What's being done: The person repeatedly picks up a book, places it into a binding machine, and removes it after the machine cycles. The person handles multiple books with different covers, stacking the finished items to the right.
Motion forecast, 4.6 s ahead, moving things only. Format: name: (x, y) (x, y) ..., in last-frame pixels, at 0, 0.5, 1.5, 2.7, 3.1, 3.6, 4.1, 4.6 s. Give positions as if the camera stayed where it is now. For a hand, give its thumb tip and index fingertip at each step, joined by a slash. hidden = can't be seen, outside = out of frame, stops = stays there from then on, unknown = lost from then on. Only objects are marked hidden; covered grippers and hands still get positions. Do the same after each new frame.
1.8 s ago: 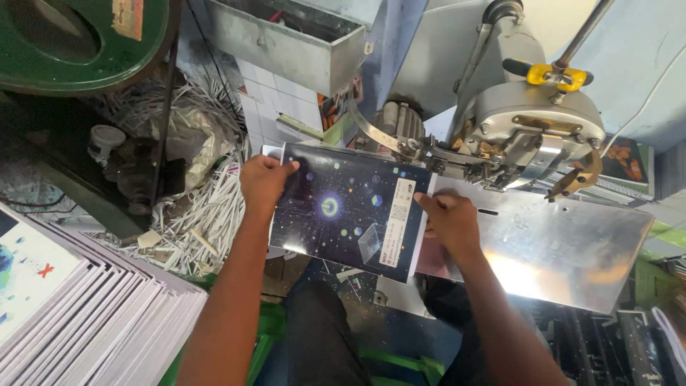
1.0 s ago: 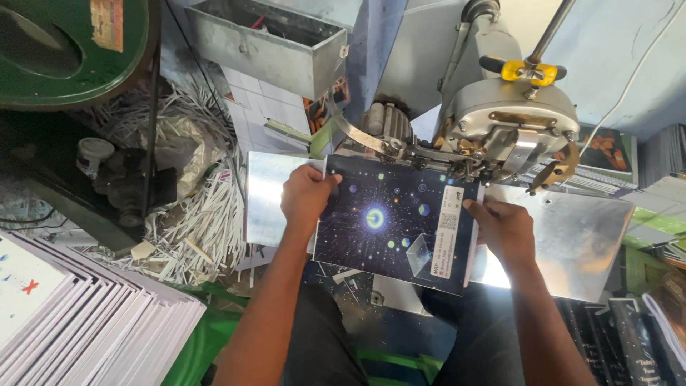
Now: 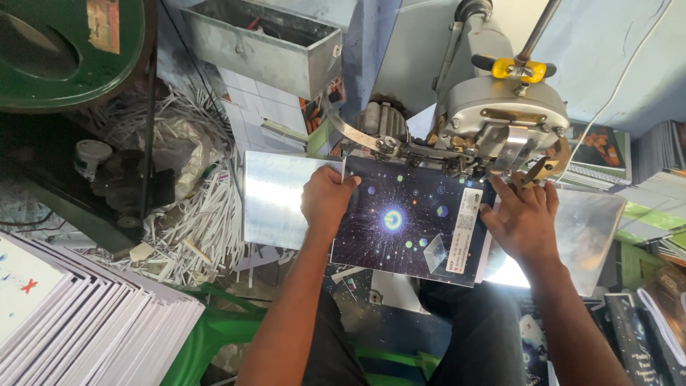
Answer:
notebook with dark cosmic cover and AI face: (411, 222) (411, 220) (464, 231) (501, 239) (516, 243) (529, 244) stops
left hand: (358, 181)/(343, 187) (359, 180)/(342, 186) (406, 194)/(405, 178) (434, 206)/(439, 182) (447, 212)/(450, 188) (460, 215)/(464, 192) (463, 214)/(466, 190) (464, 228)/(470, 194)
right hand: (483, 210)/(495, 177) (483, 210)/(495, 176) (537, 217)/(549, 185) (495, 211)/(501, 179) (509, 215)/(515, 182) (523, 216)/(532, 194) (525, 217)/(534, 195) (554, 235)/(550, 185)

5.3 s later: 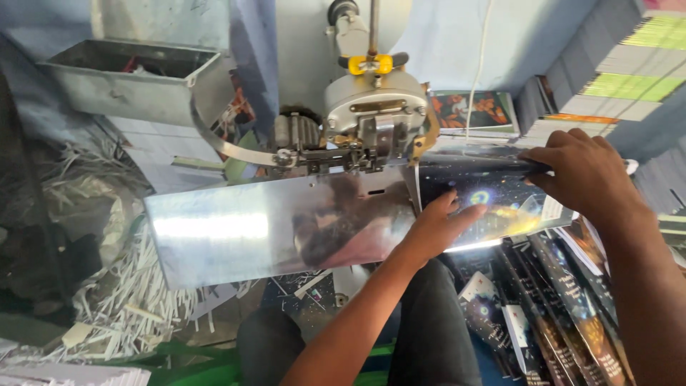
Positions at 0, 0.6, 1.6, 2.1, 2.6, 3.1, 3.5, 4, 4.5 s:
notebook with dark cosmic cover and AI face: (498, 198) (632, 169) (513, 210) (534, 215) (683, 236) outside outside stops
left hand: (481, 208)/(461, 192) (542, 167)/(553, 178) (443, 191)/(450, 187) (454, 190)/(454, 199) (451, 200)/(453, 197) (448, 202)/(449, 198) (450, 202)/(452, 199) (456, 202)/(454, 197) (435, 212)/(435, 201)
right hand: (531, 181)/(525, 156) (607, 207)/(603, 195) (540, 271)/(519, 256) (540, 275)/(532, 266) (644, 283)/(653, 276) outside (600, 275)/(588, 272) (615, 233)/(612, 231) (536, 199)/(541, 176)

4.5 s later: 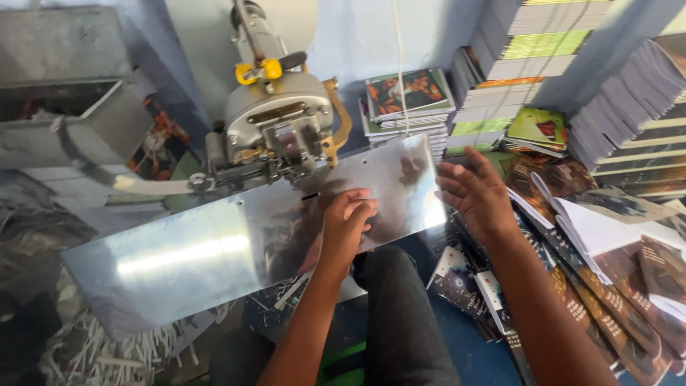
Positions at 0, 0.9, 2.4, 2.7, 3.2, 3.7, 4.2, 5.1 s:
left hand: (368, 205)/(369, 193) (173, 274)/(174, 262) outside outside outside outside outside outside
right hand: (462, 172)/(467, 148) (269, 239)/(263, 212) (159, 260)/(134, 219) (156, 259)/(132, 219) (162, 254)/(141, 214) stops

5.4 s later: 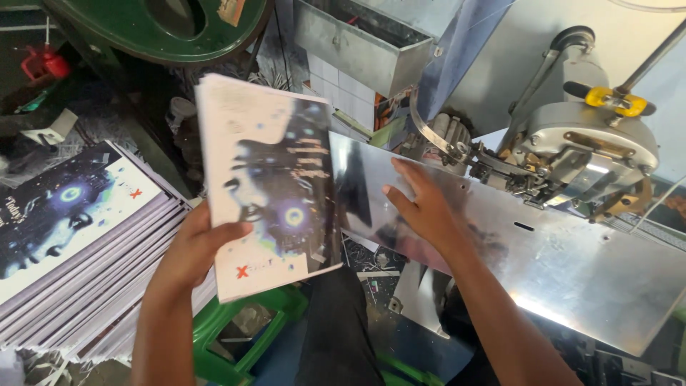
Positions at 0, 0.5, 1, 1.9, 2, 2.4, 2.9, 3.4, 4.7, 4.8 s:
notebook with dark cosmic cover and AI face: (270, 188) (343, 208) (376, 223) (383, 230) (377, 230) (352, 226) (320, 215) (316, 161) (358, 193) (359, 194)
left hand: (245, 229)/(249, 203) (294, 215)/(310, 192) (337, 193)/(352, 169) (315, 202)/(318, 188) (306, 219)/(311, 201) (292, 246)/(295, 230) (250, 231)/(253, 214) (203, 153)/(239, 157) (309, 149)/(309, 139) (311, 151)/(307, 146)
right hand: (387, 192)/(396, 160) (417, 220)/(419, 188) (427, 258)/(420, 251) (434, 274)/(427, 265) (432, 275)/(423, 265) (418, 259)/(418, 238) (399, 285)/(388, 266) (382, 228)/(374, 215) (420, 183)/(415, 180) (423, 186)/(418, 183)

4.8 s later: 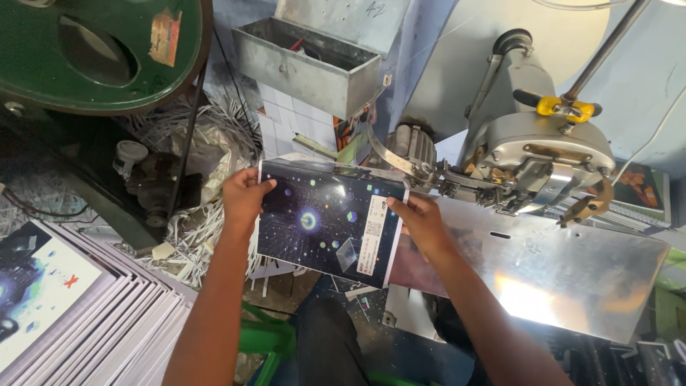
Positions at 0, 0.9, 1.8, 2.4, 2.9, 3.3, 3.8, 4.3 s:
notebook with dark cosmic cover and AI face: (328, 222) (361, 231) (395, 241) (431, 252) (440, 251) (443, 253) (447, 256) (464, 260)
left hand: (273, 183)/(268, 177) (307, 189)/(295, 188) (341, 198)/(328, 196) (374, 208)/(360, 206) (385, 208)/(371, 207) (388, 209)/(373, 207) (390, 215)/(375, 201) (406, 222)/(407, 207)
right hand: (392, 202)/(388, 199) (431, 219)/(433, 221) (469, 228)/(469, 231) (509, 239)/(502, 244) (517, 246)/(541, 213) (521, 247)/(532, 213) (523, 251)/(532, 216) (543, 254)/(557, 223)

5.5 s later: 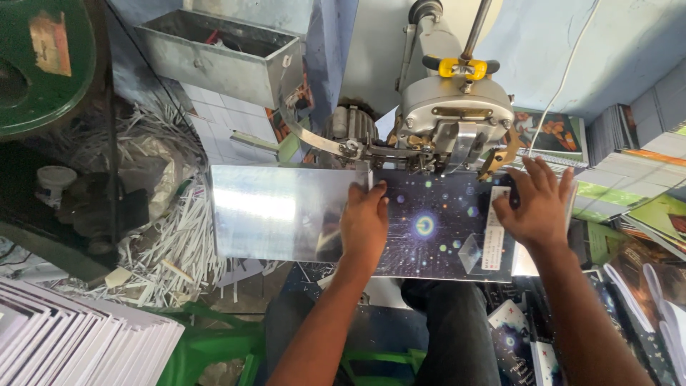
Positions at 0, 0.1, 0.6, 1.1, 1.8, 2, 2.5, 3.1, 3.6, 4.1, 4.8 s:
notebook with dark cosmic cover and AI face: (444, 225) (453, 226) (484, 226) (491, 231) (497, 230) (507, 232) (566, 229) outside (589, 268) (575, 281) outside
left hand: (384, 199)/(384, 185) (393, 202)/(394, 187) (421, 209)/(422, 189) (425, 212)/(426, 192) (431, 223)/(433, 191) (449, 227)/(444, 188) (548, 257)/(536, 222) (628, 234)/(637, 257) (572, 196)/(583, 203) (550, 207)/(546, 218) (530, 224)/(526, 219)
right hand: (499, 201)/(511, 170) (482, 198)/(494, 170) (448, 201)/(460, 169) (453, 204)/(467, 174) (499, 218)/(496, 169) (512, 217)/(504, 169) (586, 218)/(577, 198) (636, 302)/(672, 259) (651, 328)/(627, 308) (609, 348)/(590, 345) outside

